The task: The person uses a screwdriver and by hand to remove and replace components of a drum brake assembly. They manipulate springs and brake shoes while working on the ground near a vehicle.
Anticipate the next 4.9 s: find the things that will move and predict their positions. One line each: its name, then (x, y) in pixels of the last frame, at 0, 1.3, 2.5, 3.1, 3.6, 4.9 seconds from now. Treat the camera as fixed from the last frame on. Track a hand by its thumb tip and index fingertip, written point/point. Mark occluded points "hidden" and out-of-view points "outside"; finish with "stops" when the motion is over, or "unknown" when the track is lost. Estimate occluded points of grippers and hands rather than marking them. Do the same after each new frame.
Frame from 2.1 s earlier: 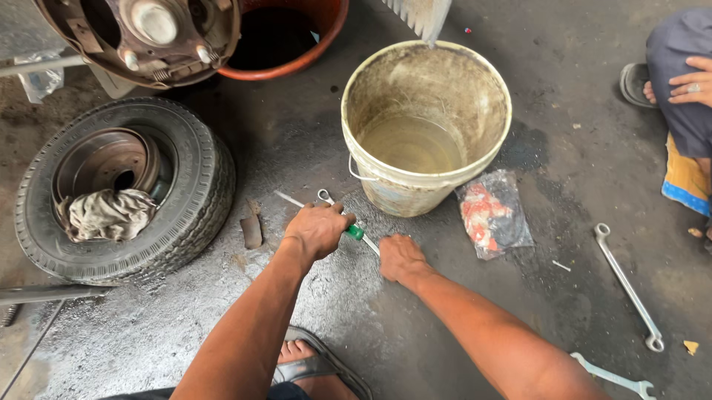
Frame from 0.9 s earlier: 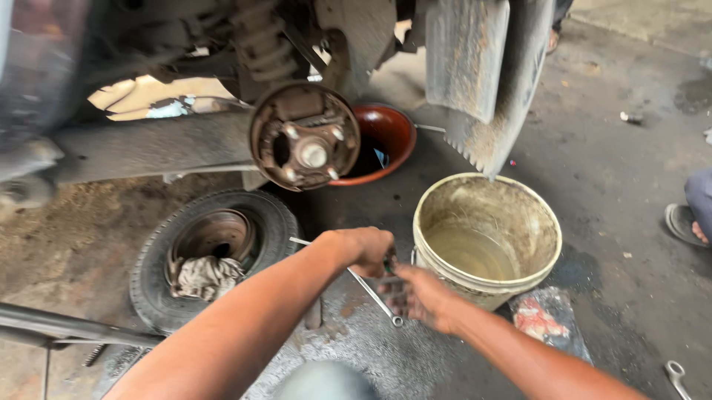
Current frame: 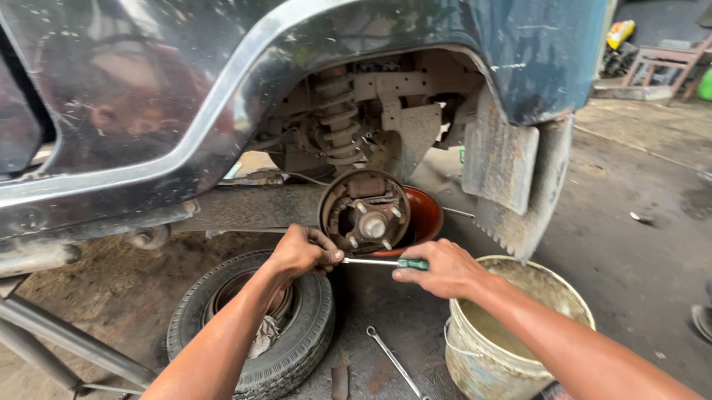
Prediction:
green-handled screwdriver: (395, 263) (383, 244) (374, 240) (374, 243) (376, 245) (365, 245)
left hand: (341, 254)/(331, 256) (334, 231)/(317, 202) (345, 231)/(331, 207) stops
right hand: (397, 277)/(402, 264) (387, 252)/(389, 248) (380, 243)/(380, 236) (376, 249)/(377, 241) (380, 252)/(382, 247) (367, 255)/(369, 246)

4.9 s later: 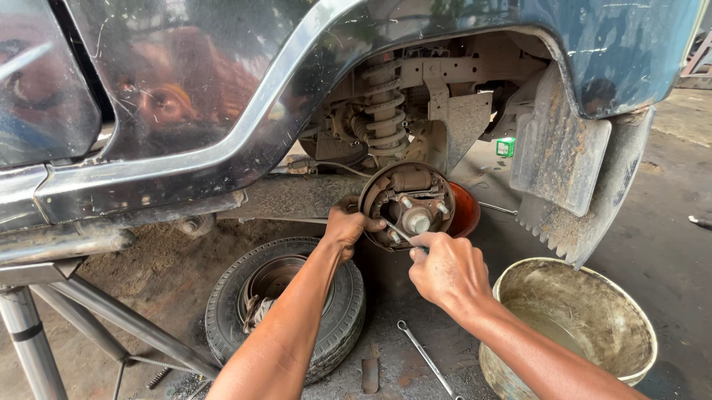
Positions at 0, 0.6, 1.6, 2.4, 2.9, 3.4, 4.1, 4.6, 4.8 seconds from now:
right hand: (415, 254)/(415, 244) (416, 257)/(415, 243) (418, 259)/(417, 244) (407, 262)/(408, 245) (412, 265)/(408, 246) (404, 257)/(404, 256) (408, 259)/(410, 245) (407, 260)/(406, 259) (403, 258)/(412, 247)

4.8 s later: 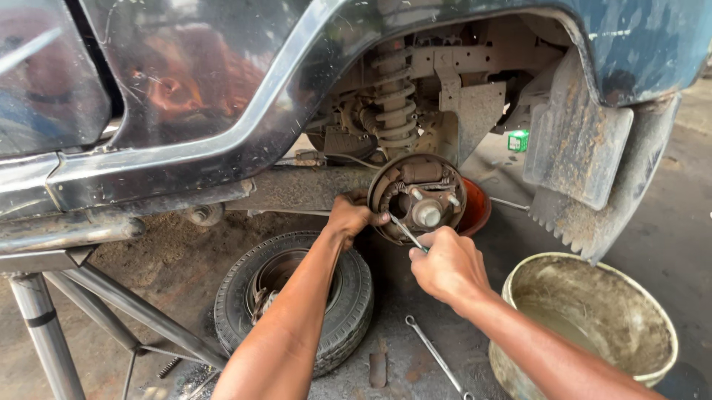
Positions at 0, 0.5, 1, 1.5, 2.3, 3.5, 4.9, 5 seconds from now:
green-handled screwdriver: (418, 244) (418, 239) (397, 233) (426, 253) (423, 241) (414, 249) (421, 253) (418, 248)
left hand: (389, 216)/(381, 198) (386, 220)/(378, 199) (387, 221)/(379, 194) (386, 206)/(380, 195) (391, 207)/(379, 202) stops
right hand: (415, 253)/(423, 243) (423, 254)/(426, 239) (396, 255)/(401, 253) (407, 242)/(408, 245) (434, 257)/(425, 233) (413, 260)/(419, 239) (423, 253)/(424, 226) (419, 252)/(418, 242)

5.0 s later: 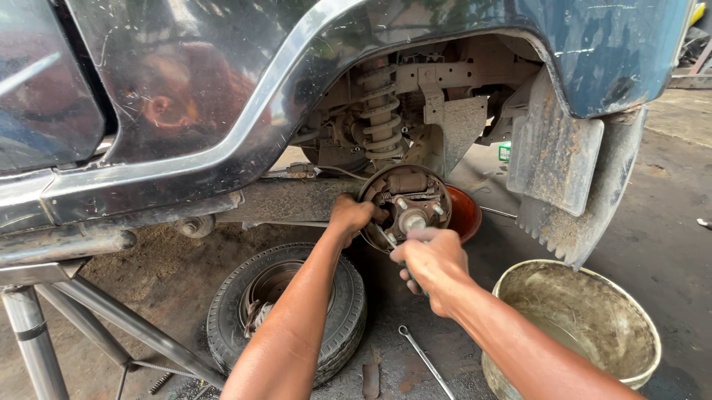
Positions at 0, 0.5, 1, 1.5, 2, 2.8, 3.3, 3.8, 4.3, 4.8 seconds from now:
green-handled screwdriver: (398, 252) (399, 256) (382, 244) (380, 248) (425, 266) (444, 287) (437, 301) (442, 300) (505, 246) (502, 232)
left hand: (380, 214)/(363, 211) (381, 213)/(362, 208) (383, 212)/(363, 219) (385, 224)/(365, 216) (385, 226)/(355, 197) (377, 243)/(369, 238) (342, 288)/(335, 272) (353, 275)/(343, 258) (416, 233)/(403, 225) (436, 220)/(425, 220)
right hand: (399, 256)/(399, 247) (402, 254)/(401, 251) (383, 258)/(382, 271) (385, 263)/(385, 277) (428, 276)/(429, 270) (453, 301)/(449, 283) (451, 311)/(443, 296) (453, 309)/(447, 293) (512, 255)/(510, 249) (505, 238)/(504, 231)

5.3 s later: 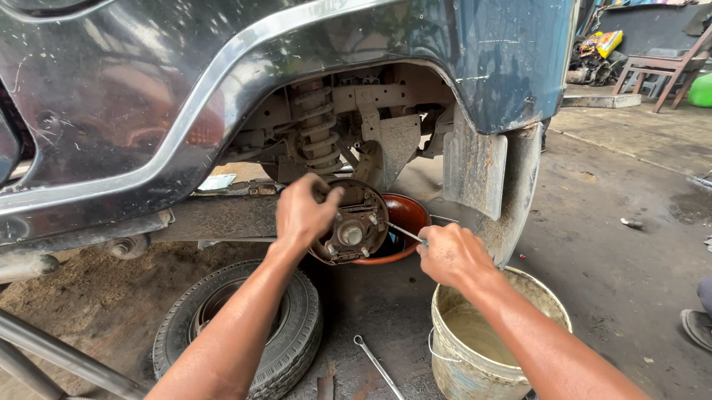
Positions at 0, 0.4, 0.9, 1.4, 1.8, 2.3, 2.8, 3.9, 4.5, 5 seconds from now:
green-handled screwdriver: (418, 239) (403, 233) (401, 238) (409, 237) (411, 228) (414, 228) (413, 223) (407, 230) (410, 229) (423, 239)
left hand: (339, 193)/(326, 194) (326, 189)/(298, 203) (327, 189)/(309, 211) (348, 183)/(315, 167) (399, 220)/(388, 210) (391, 223)/(386, 218) (397, 220)/(389, 211) (385, 217)/(383, 219) (377, 222)/(382, 208) (376, 212)/(386, 204)
right hand: (420, 251)/(421, 241) (418, 252)/(419, 249) (405, 248)/(408, 242) (416, 251)/(415, 239) (434, 251)/(422, 237) (434, 246)/(425, 238) (434, 242)/(434, 241) (416, 247)/(416, 237) (422, 246)/(424, 239) (430, 250)/(425, 239)

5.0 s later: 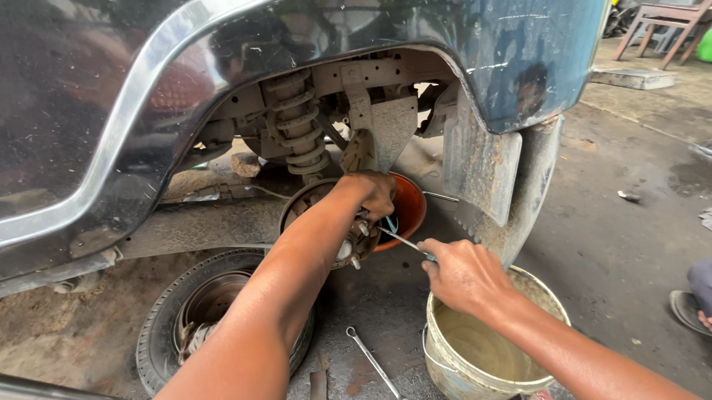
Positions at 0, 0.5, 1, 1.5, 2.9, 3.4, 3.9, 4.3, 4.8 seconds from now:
green-handled screwdriver: (421, 251) (412, 244) (403, 233) (405, 236) (409, 237) (416, 244) (410, 238) (410, 241) (414, 247)
left hand: (366, 215)/(378, 201) (372, 218)/(371, 217) (374, 244)/(376, 211) (370, 239)/(380, 221) (376, 243)/(368, 220) (370, 239)/(369, 218) (371, 241)/(372, 220) (370, 237)/(374, 217) (370, 231)/(372, 218)
right hand: (429, 266)/(424, 250) (421, 259)/(417, 245) (414, 251)/(412, 233) (416, 250)/(415, 231) (420, 245)/(419, 234) (419, 253)/(417, 238) (418, 242)/(417, 238) (417, 247)/(418, 242) (416, 256)/(418, 249)

